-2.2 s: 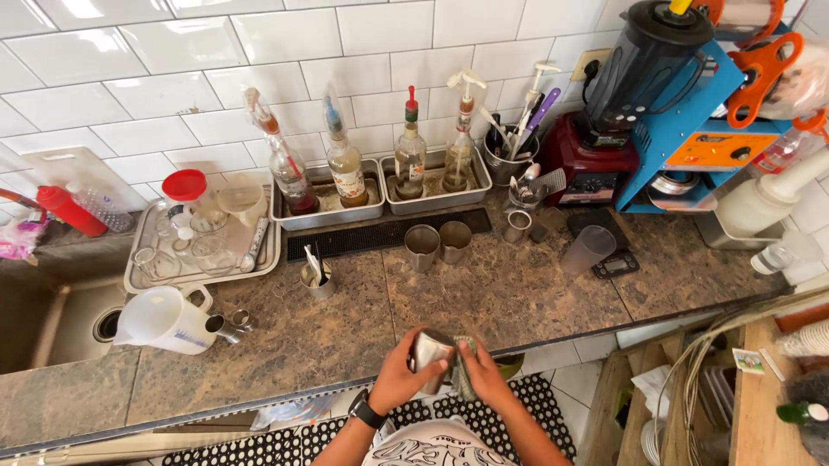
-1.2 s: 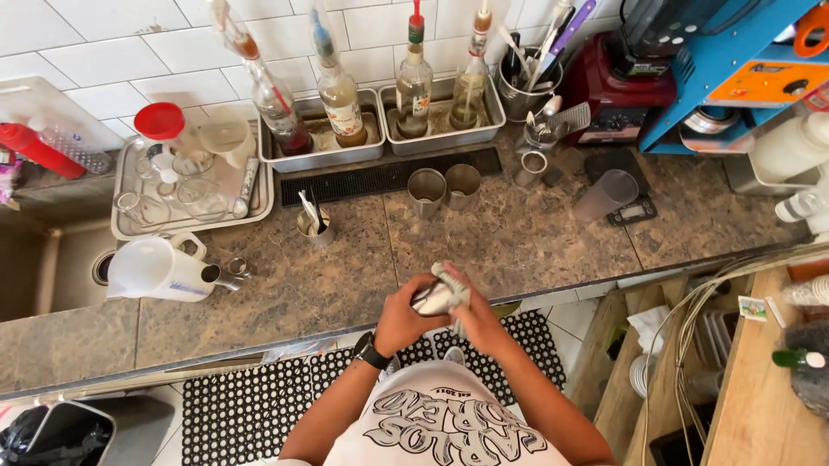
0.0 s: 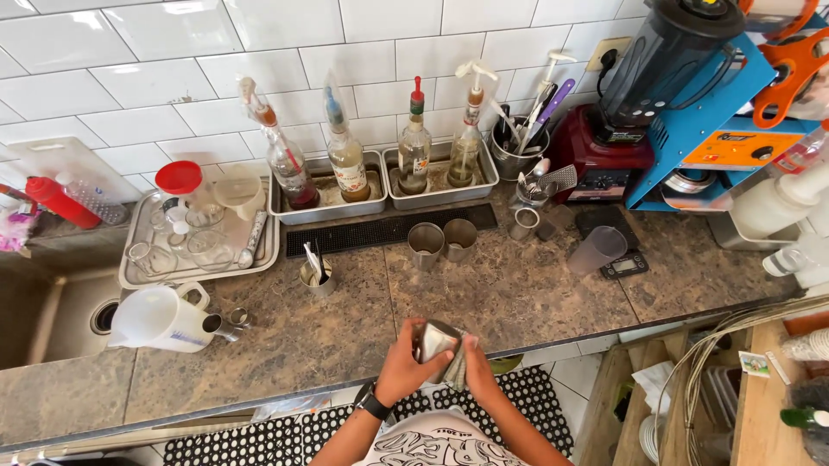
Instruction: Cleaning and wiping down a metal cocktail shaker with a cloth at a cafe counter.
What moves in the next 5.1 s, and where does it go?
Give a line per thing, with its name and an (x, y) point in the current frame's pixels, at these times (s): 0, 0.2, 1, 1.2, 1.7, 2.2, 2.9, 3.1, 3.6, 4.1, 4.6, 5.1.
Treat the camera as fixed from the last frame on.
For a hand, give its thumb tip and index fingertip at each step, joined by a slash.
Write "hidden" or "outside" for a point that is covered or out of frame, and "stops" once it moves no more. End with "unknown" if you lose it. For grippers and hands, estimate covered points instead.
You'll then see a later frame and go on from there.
small steel pitcher: (437, 346) (428, 338) (435, 344) (430, 337) (432, 330) (427, 326) (431, 318) (437, 316) (448, 323) (440, 330) (428, 336) (433, 341)
green and white checked cloth: (457, 366) (455, 356) (462, 365) (458, 364) (459, 353) (454, 360) (459, 347) (466, 337) (467, 349) (457, 356) (451, 361) (456, 365)
left hand: (446, 356)/(426, 322) (434, 338)/(416, 308) (440, 346)/(425, 317) (439, 338)/(419, 314) (444, 342)/(413, 309) (447, 343)/(420, 301) (424, 320)/(415, 307) (441, 332)/(423, 304) (451, 340)/(433, 319) (457, 353)/(421, 302) (434, 339)/(435, 318) (445, 344)/(436, 306)
right hand: (471, 335)/(447, 338) (449, 350)/(450, 332) (457, 349)/(455, 365) (455, 350)/(452, 337) (476, 329)/(454, 340) (464, 338)/(449, 349) (466, 326)/(463, 297) (469, 321)/(463, 294) (475, 327)/(466, 304) (465, 330)/(449, 308) (466, 334)/(442, 333) (462, 336)/(441, 328)

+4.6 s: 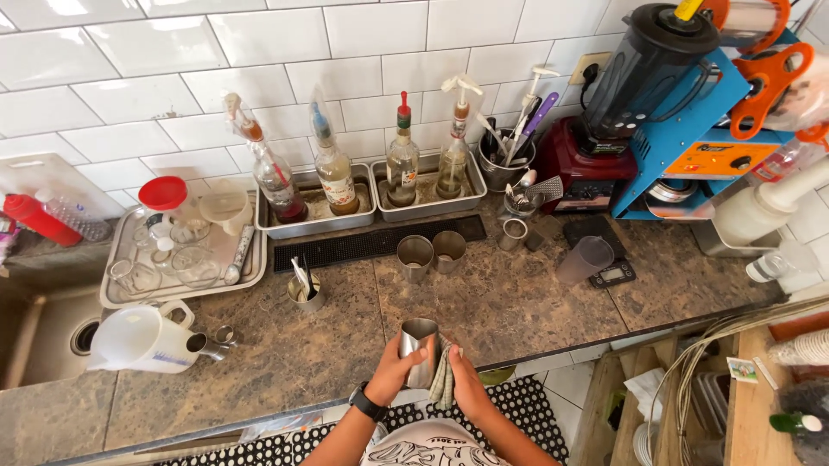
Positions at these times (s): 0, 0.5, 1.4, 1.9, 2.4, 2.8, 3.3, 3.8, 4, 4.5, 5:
small steel pitcher: (418, 351) (423, 356) (427, 355) (423, 350) (427, 358) (423, 347) (418, 348) (417, 360) (410, 366) (383, 355) (368, 357)
green and white checked cloth: (442, 375) (447, 380) (448, 378) (442, 376) (443, 346) (443, 365) (444, 367) (448, 371) (439, 375) (401, 380) (393, 383)
left hand: (424, 353)/(425, 332) (435, 359)/(426, 320) (436, 358)/(426, 321) (433, 352)/(420, 319) (438, 358)/(426, 324) (434, 351)/(420, 314) (431, 354)/(414, 316) (424, 365)/(413, 326) (419, 373)/(412, 332) (388, 361)/(376, 331) (379, 368)/(367, 325)
right hand: (456, 348)/(432, 347) (452, 350)/(431, 342) (457, 348)/(440, 336) (452, 353)/(439, 326) (451, 349)/(445, 314) (441, 371)/(444, 322) (438, 363)/(438, 332) (445, 359)/(434, 362) (440, 357)/(423, 365) (400, 363)/(398, 341) (398, 366)/(393, 353)

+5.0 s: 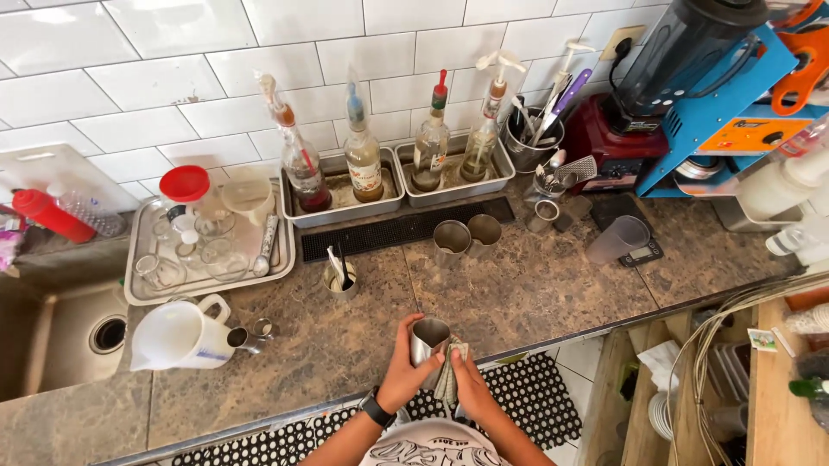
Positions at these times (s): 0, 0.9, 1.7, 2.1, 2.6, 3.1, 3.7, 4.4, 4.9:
small steel pitcher: (429, 347) (448, 328) (485, 326) (474, 314) (509, 344) (513, 343) (499, 334) (459, 323) (418, 290)
green and white checked cloth: (451, 370) (472, 369) (502, 345) (502, 339) (507, 333) (522, 323) (507, 365) (519, 349) (514, 340)
left hand: (442, 357)/(423, 314) (458, 333)/(442, 299) (496, 332)/(478, 294) (498, 331)/(458, 279) (519, 357)/(505, 303) (516, 350)/(517, 305) (511, 339)/(494, 303) (480, 327)/(445, 307) (439, 292)/(407, 276)
right hand: (456, 354)/(445, 340) (476, 357)/(470, 325) (509, 329)/(496, 305) (501, 332)/(491, 310) (507, 332)/(495, 313) (519, 329)/(511, 312) (511, 332)/(495, 334) (518, 317)/(524, 326) (521, 326)/(513, 326)

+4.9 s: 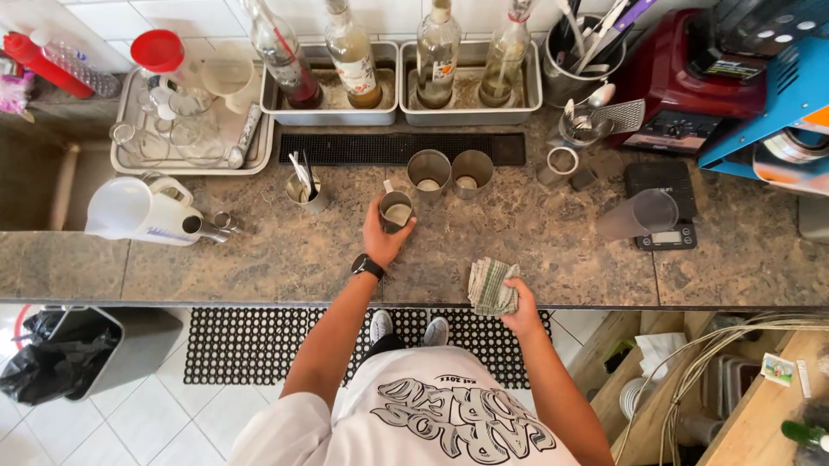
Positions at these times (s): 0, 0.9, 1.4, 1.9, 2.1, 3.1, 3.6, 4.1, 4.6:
small steel pitcher: (395, 212) (397, 194) stops
green and white checked cloth: (492, 286) (482, 280) (388, 272) (336, 257) (336, 257) (336, 257) (341, 253) (362, 250) (341, 244)
tall steel jigger: (203, 228) (203, 228) (203, 228) (203, 228) (209, 220) (341, 203) (329, 189) stops
short steel jigger: (227, 223) (227, 223) (227, 223) (227, 223) (230, 213) (367, 210) (354, 203) stops
left hand: (417, 220)/(388, 194) (375, 254)/(354, 233) (252, 261)/(236, 258) (218, 252)/(191, 225) (221, 237)/(196, 212) (347, 213)/(341, 198) (317, 213)/(304, 210) (307, 203)/(295, 200) (205, 254)/(184, 256)
right hand: (502, 276)/(495, 272) (498, 275)/(491, 258) (377, 277)/(387, 255) (237, 260)/(246, 230) (222, 235)/(225, 194) (355, 212)/(373, 198) (332, 275)/(342, 249) (349, 268)/(361, 240) (311, 264)/(337, 235)

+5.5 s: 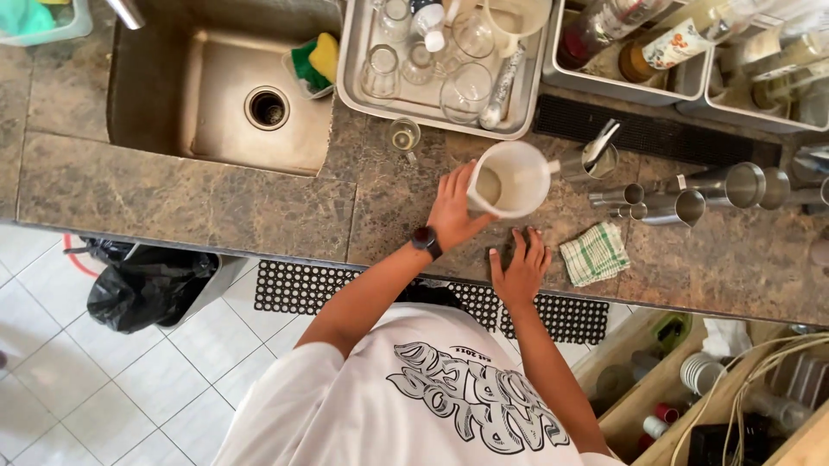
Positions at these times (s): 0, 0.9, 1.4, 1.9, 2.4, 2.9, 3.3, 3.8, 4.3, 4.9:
green and white checked cloth: (595, 254) (595, 254) (595, 254) (595, 254) (595, 254) (595, 254) (548, 243) (490, 228) (476, 226) (462, 220)
translucent plastic measuring jug: (509, 180) (531, 154) stops
small clear glass cup: (404, 136) (407, 135) (408, 134) (370, 135) (367, 177) (352, 167) (355, 146) (356, 136) stops
left hand: (497, 216)/(474, 163) (418, 165)/(404, 167) (408, 158)/(408, 160) (362, 155)/(370, 158) (354, 194)/(363, 204) (343, 186)/(352, 195) (343, 163)/(350, 170) (340, 156)/(348, 160) (350, 157)/(355, 162) (342, 155)/(351, 164)
right hand: (491, 248)/(514, 229) (497, 248)/(516, 231) (498, 249)/(517, 233) (499, 248)/(518, 231) (499, 247)/(519, 230) (556, 246)/(581, 235) (524, 241)/(560, 235) (459, 227)/(495, 220) (438, 224)/(476, 215) (425, 220)/(457, 205)

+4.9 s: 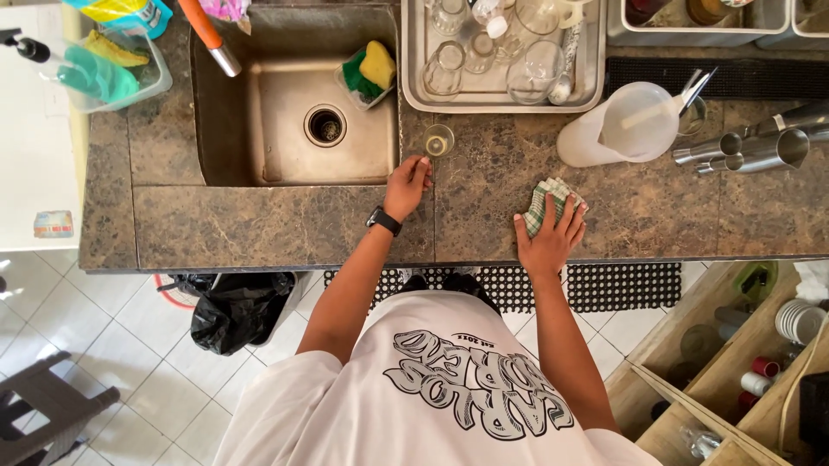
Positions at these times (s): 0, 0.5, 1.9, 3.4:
green and white checked cloth: (553, 207) (555, 207) (570, 265) (647, 202)
small clear glass cup: (438, 141) (437, 143) (546, 227) (454, 127)
left hand: (422, 161)/(431, 168) (421, 160)/(429, 169) (543, 249)/(521, 256) (460, 149)/(447, 152)
right hand: (516, 213)/(549, 192) (518, 214)/(546, 194) (587, 253)/(565, 243) (614, 212)/(647, 194)

